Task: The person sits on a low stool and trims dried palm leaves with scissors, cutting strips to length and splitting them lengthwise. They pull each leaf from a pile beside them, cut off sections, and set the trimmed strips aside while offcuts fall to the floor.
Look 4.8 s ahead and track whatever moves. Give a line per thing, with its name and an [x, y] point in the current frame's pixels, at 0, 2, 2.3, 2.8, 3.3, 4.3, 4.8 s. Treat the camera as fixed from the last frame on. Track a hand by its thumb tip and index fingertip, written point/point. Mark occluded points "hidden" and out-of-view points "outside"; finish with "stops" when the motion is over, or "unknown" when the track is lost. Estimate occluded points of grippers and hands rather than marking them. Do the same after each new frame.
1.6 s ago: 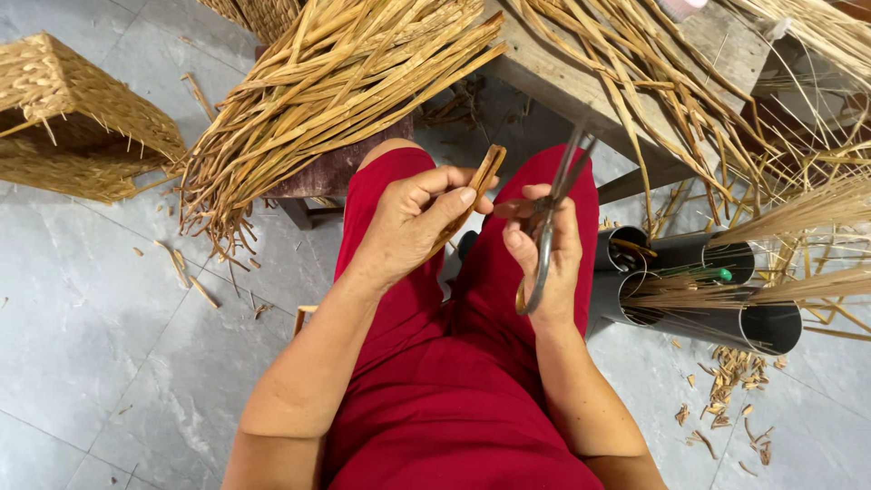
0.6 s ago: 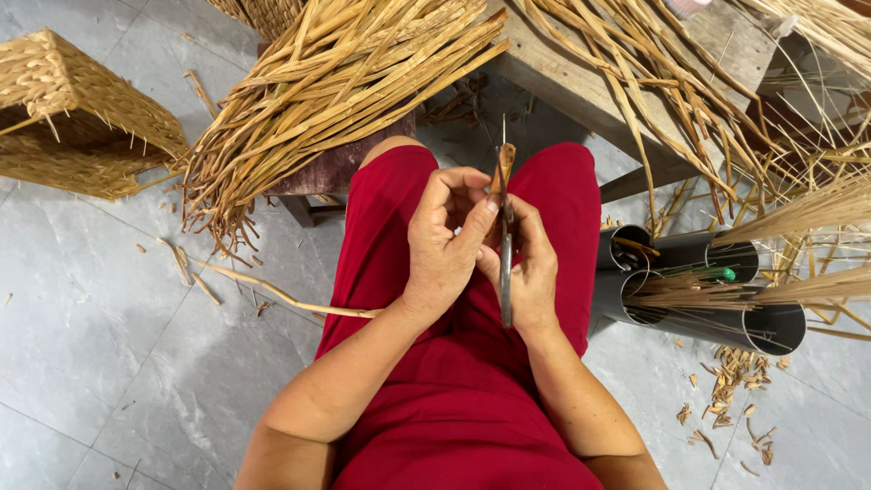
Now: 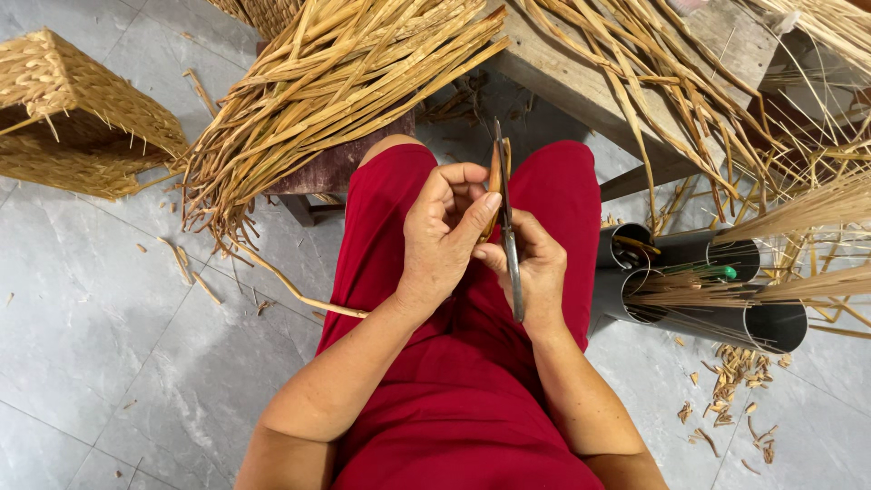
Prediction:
large metal scissors: [506, 218] hidden [548, 81] [549, 107] [520, 125] [503, 234] [511, 232]
dried palm leaf strip: hidden hidden hidden hidden [374, 192] [393, 311] [375, 324]
left hand: [494, 198]/[484, 177] [373, 138]/[373, 130] [370, 142]/[364, 125] [362, 121]/[357, 121] [398, 184]/[396, 176] [484, 203]/[479, 177] [454, 193]/[454, 158]

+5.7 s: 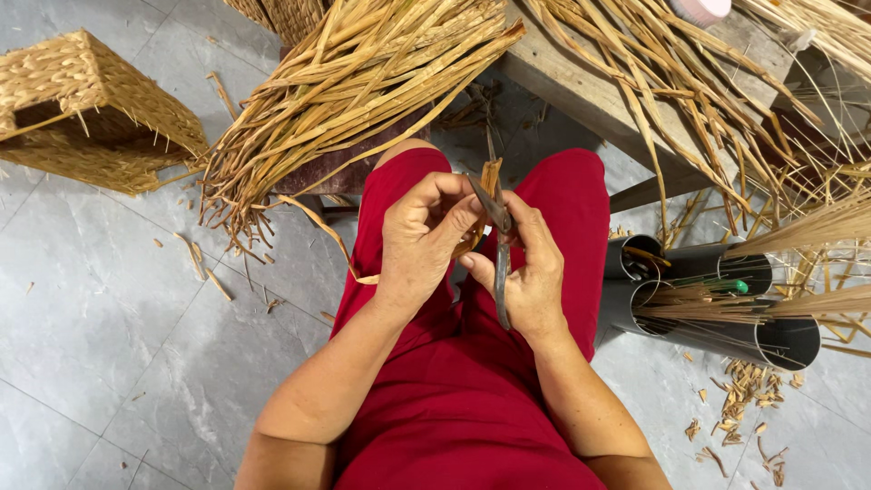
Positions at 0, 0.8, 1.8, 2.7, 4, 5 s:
large metal scissors: [501, 229] [500, 229] [652, 203] [559, 208] [567, 221] [557, 210]
dried palm leaf strip: [374, 279] [371, 278] [396, 199] [355, 276] [350, 284] [349, 286]
left hand: [477, 201]/[478, 196] [477, 197]/[476, 197] [314, 167]/[330, 157] [384, 201]/[396, 172] [364, 192]/[381, 171] [368, 191]/[385, 176]
right hand: [457, 256]/[500, 192] [465, 256]/[493, 208] [581, 223]/[604, 196] [536, 254]/[554, 186] [551, 282]/[569, 206] [534, 267]/[552, 194]

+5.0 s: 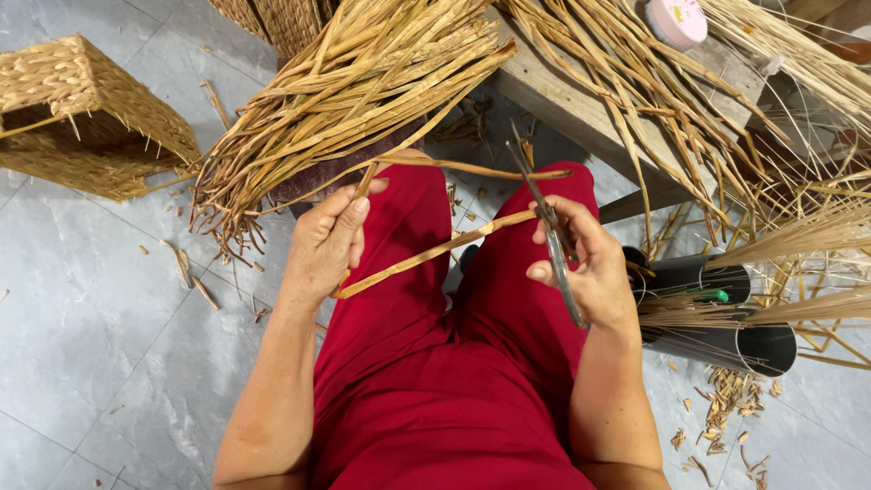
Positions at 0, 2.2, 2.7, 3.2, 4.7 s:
large metal scissors: [547, 220] hidden [541, 66] [567, 111] [596, 131]
dried palm leaf strip: [370, 161] [370, 161] [370, 161] [390, 158] [428, 217]
left hand: [364, 200]/[381, 185] [438, 221]/[446, 215] [436, 217]/[444, 212] [418, 153]/[416, 142] [449, 215]/[449, 203]

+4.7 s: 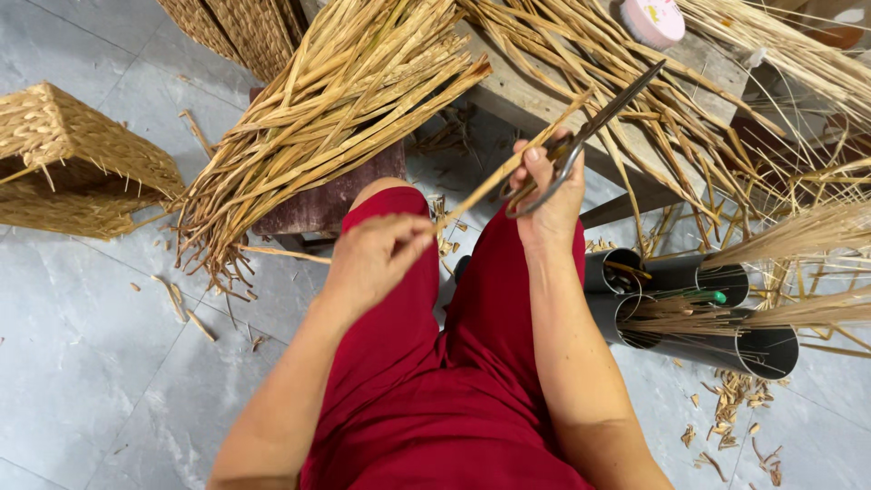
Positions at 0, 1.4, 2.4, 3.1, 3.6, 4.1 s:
large metal scissors: [574, 143] [497, 251] [670, 235] [516, 229] [516, 248] [510, 230]
dried palm leaf strip: [408, 245] [364, 320] [443, 286] [389, 326] [383, 359] [383, 361]
left hand: [429, 241]/[429, 228] [474, 242]/[472, 235] [502, 311]/[518, 304] [325, 229]/[342, 208] [352, 238]/[376, 224] [378, 254]/[396, 236]
right hand: [530, 146]/[553, 129] [459, 297]/[491, 234] [604, 251]/[636, 212] [492, 257]/[518, 201] [506, 297]/[515, 232] [504, 280]/[507, 214]

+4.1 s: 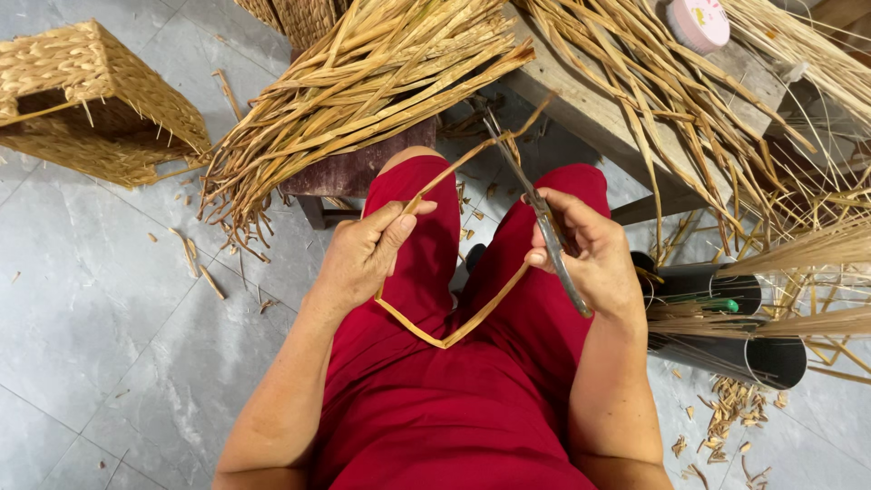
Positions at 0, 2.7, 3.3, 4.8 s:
large metal scissors: [540, 211] hidden [588, 129] [541, 238]
left hand: [411, 217]/[429, 203] [446, 210]/[457, 202] [442, 120]/[439, 97] [447, 199]/[462, 193]

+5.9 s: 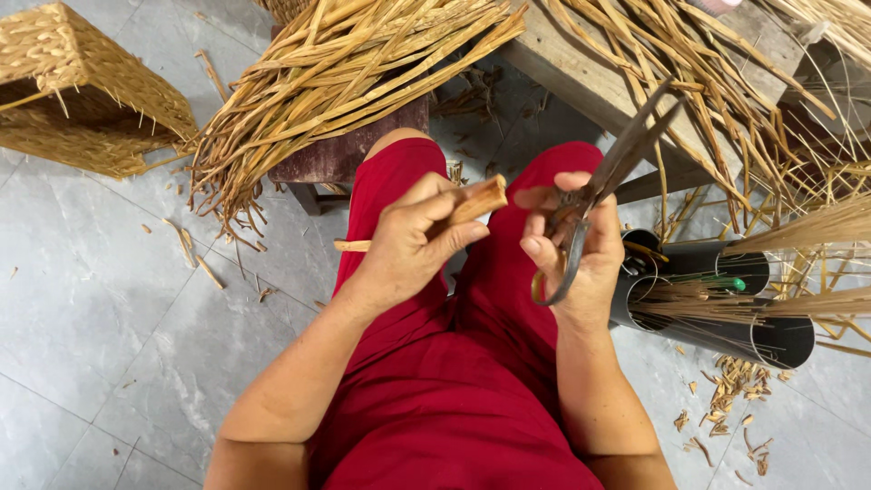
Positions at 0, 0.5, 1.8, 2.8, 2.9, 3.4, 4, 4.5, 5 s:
large metal scissors: [591, 197] [565, 174] [508, 228] [719, 194] [627, 215] [542, 225] [542, 194] [565, 188] [579, 193]
dried palm leaf strip: [408, 234] [416, 241] [413, 242] [433, 194] [399, 233] [398, 308] [394, 315] [395, 315] [404, 308]
left hand: [484, 233]/[478, 207] [489, 225]/[481, 208] [487, 202]/[484, 206] [261, 150]/[271, 131] [244, 150]/[254, 121] [384, 203]/[404, 173] [389, 224]/[410, 202] [392, 224]/[414, 203] [367, 192]/[391, 179]
right hand: [522, 240]/[562, 184] [503, 217]/[542, 165] [474, 267]/[506, 213] [647, 200]/[694, 175] [589, 208]/[623, 177] [522, 272]/[525, 208] [524, 239]/[522, 180] [538, 229]/[543, 187] [526, 234]/[546, 196]

